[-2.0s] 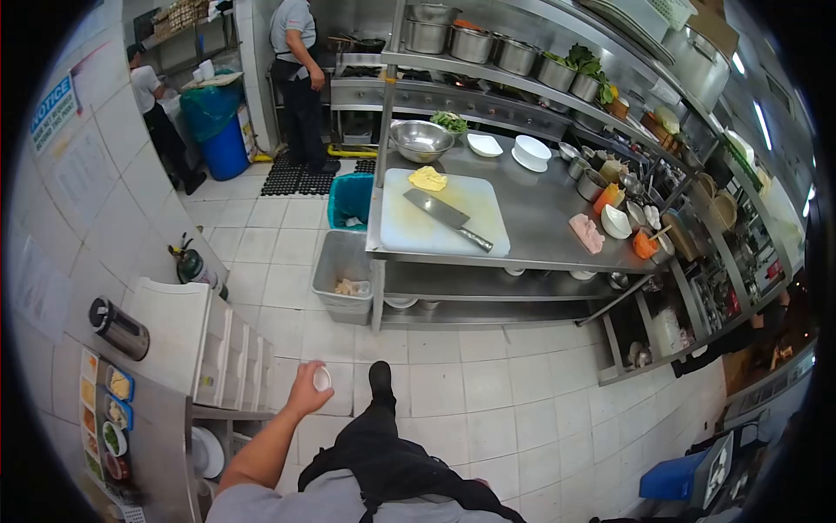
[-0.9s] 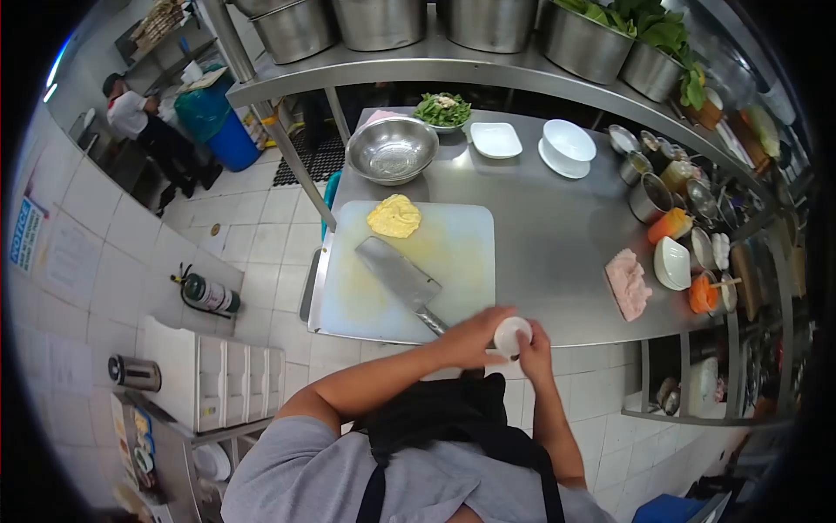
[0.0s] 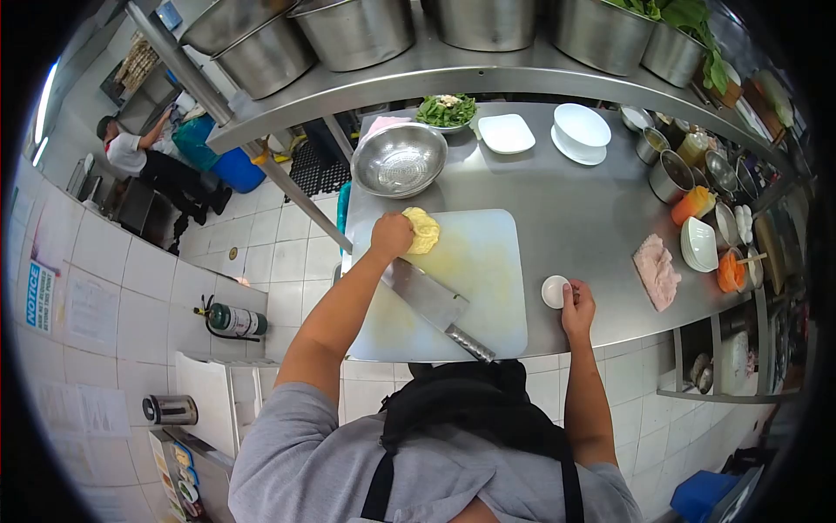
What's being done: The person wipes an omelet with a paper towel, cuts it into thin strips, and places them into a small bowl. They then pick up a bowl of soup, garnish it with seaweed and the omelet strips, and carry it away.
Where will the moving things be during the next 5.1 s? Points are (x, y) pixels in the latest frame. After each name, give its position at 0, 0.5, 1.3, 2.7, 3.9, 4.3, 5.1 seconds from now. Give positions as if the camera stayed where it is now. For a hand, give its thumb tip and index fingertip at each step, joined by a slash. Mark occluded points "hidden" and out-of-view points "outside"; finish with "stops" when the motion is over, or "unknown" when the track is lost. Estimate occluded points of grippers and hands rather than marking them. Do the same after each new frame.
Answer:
yellow omelet: (419, 231) (412, 231) (417, 232) (415, 232) (403, 236) (411, 235) (453, 276)
white paper towel: hidden hidden hidden (745, 111) (557, 336) (548, 370) (553, 354)
left hand: (410, 230)/(405, 231) (307, 286)/(306, 276) (402, 217)/(393, 211) (369, 329)/(360, 326) (399, 227)/(391, 225) (414, 221)/(409, 213) (451, 251)/(438, 237)
right hand: (567, 284)/(570, 282) (565, 285)/(568, 282) (566, 287)/(569, 286) (754, 119)/(754, 115) (562, 315)/(569, 314) (570, 360)/(575, 362) (568, 340)/(574, 344)

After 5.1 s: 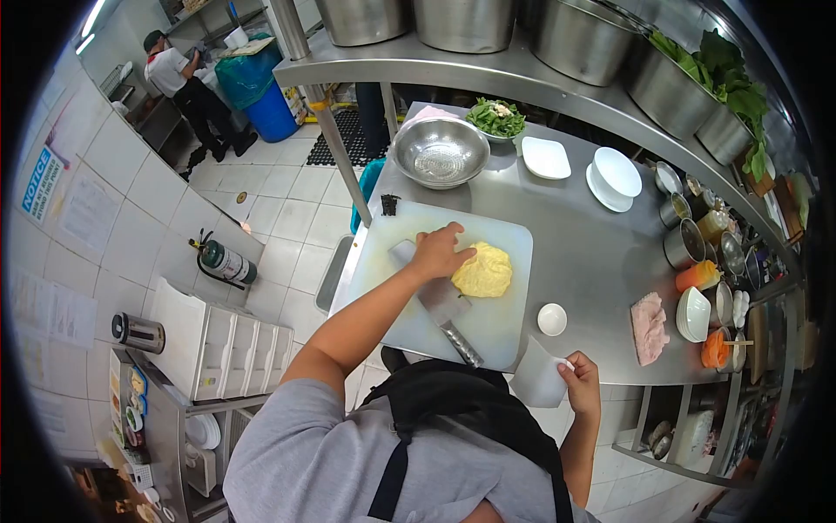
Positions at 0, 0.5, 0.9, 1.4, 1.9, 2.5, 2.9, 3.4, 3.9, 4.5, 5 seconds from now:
yellow omelet: (482, 271) (444, 271) stops
white paper towel: (539, 375) (554, 249) (483, 274) (484, 276) (485, 274) (485, 272) (487, 242) (488, 272) (465, 277) (474, 280) (475, 249)
left hand: (470, 251)/(461, 235) (382, 275)/(368, 260) (366, 288)/(352, 275) stops
right hand: (558, 366)/(562, 370) (537, 289)/(543, 288) (493, 260)/(494, 253) (463, 268)/(470, 240) unknown

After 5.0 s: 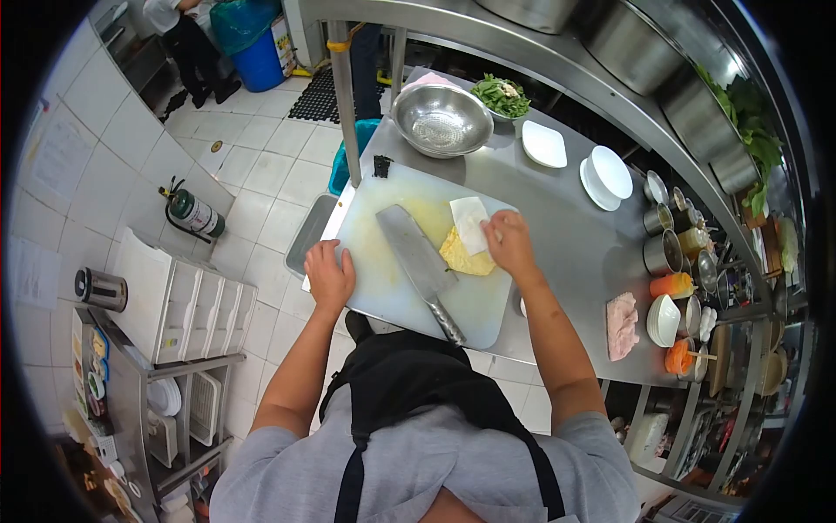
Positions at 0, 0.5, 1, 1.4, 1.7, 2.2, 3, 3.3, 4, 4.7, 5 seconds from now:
white paper towel: (470, 224) (462, 221) (454, 219) (450, 217) (453, 220) (455, 218) (466, 230) (470, 232) (449, 234) (440, 237) (440, 238)

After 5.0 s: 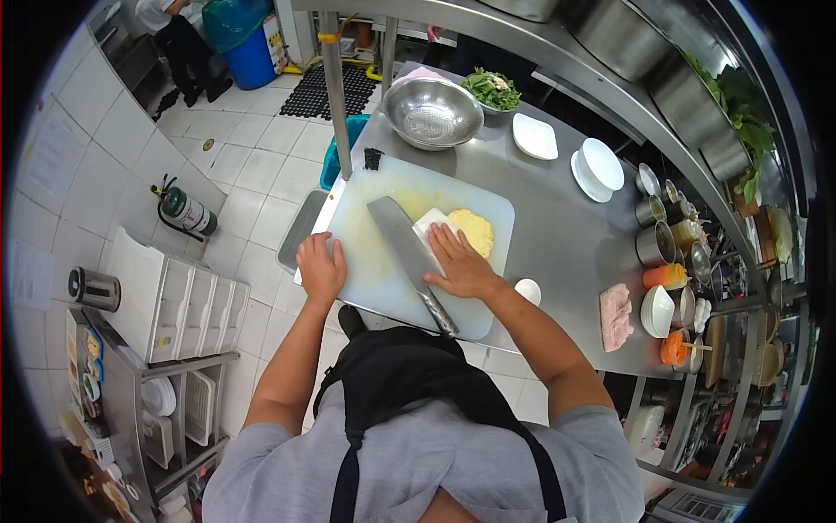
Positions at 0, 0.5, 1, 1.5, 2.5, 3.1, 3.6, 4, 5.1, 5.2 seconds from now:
white paper towel: (431, 229) (431, 228) (432, 232) (486, 206) hidden (472, 206) (475, 204) (353, 208) hidden hidden
left hand: (336, 245)/(328, 235) (338, 241)/(329, 231) (337, 242)/(327, 232) (339, 243)/(329, 234) (340, 242)/(330, 233) (339, 242)/(328, 233) (304, 223)/(296, 213) (328, 208)/(336, 195) (305, 191)/(305, 187) (344, 185)/(345, 181)
right hand: (426, 273)/(432, 233) (432, 270)/(438, 230) (434, 272)/(441, 230) (507, 218)/(502, 207) unknown

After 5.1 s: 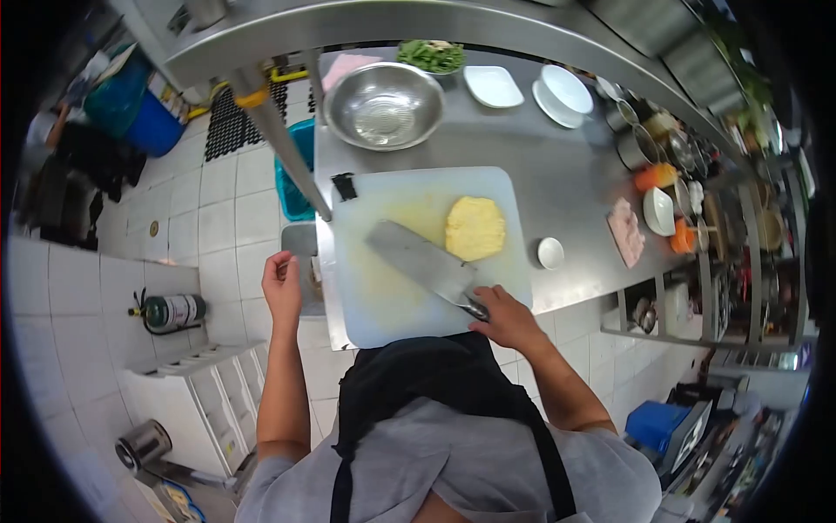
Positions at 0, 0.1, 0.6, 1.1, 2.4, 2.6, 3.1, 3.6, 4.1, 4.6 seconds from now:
yellow omelet: (475, 228) (475, 228) (488, 230) (502, 228) (495, 236) (497, 238) (484, 239) stops
steel cleaver: (428, 265) (429, 266) (548, 253) (547, 246) (539, 254) (536, 239) (526, 235) stops
left hand: (294, 258)/(289, 253) (340, 242)/(337, 235) (468, 221)/(449, 204) (485, 225)/(477, 218) (480, 235)/(481, 225) (483, 226)/(490, 218) stops
right hand: (474, 322)/(479, 294) (470, 320)/(473, 297) (555, 312)/(556, 306) (564, 298)/(562, 292) (557, 309)/(558, 294) (552, 299)/(556, 286) (543, 291)/(548, 279) stops

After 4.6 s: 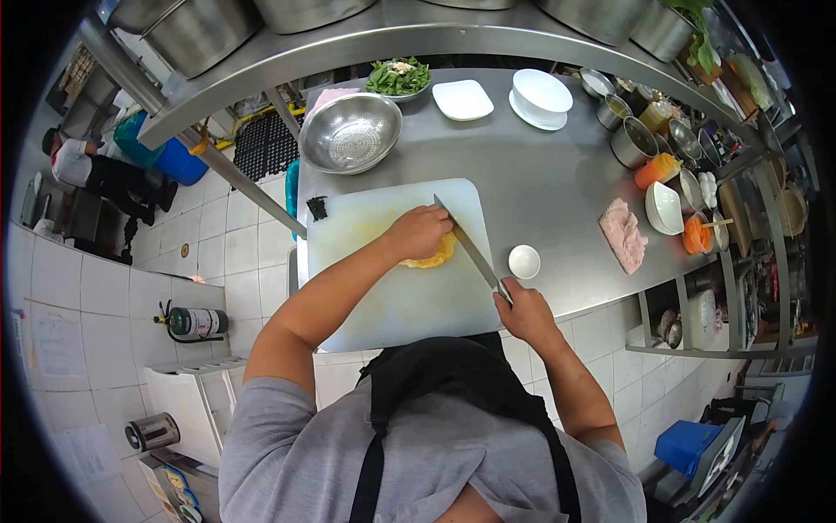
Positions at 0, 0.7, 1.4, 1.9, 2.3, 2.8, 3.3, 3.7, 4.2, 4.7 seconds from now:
left hand: (435, 238)/(443, 232) (432, 243)/(435, 242) (429, 243)/(433, 242) (428, 243)/(431, 242) (426, 244)/(430, 243) (426, 247)/(427, 246) stops

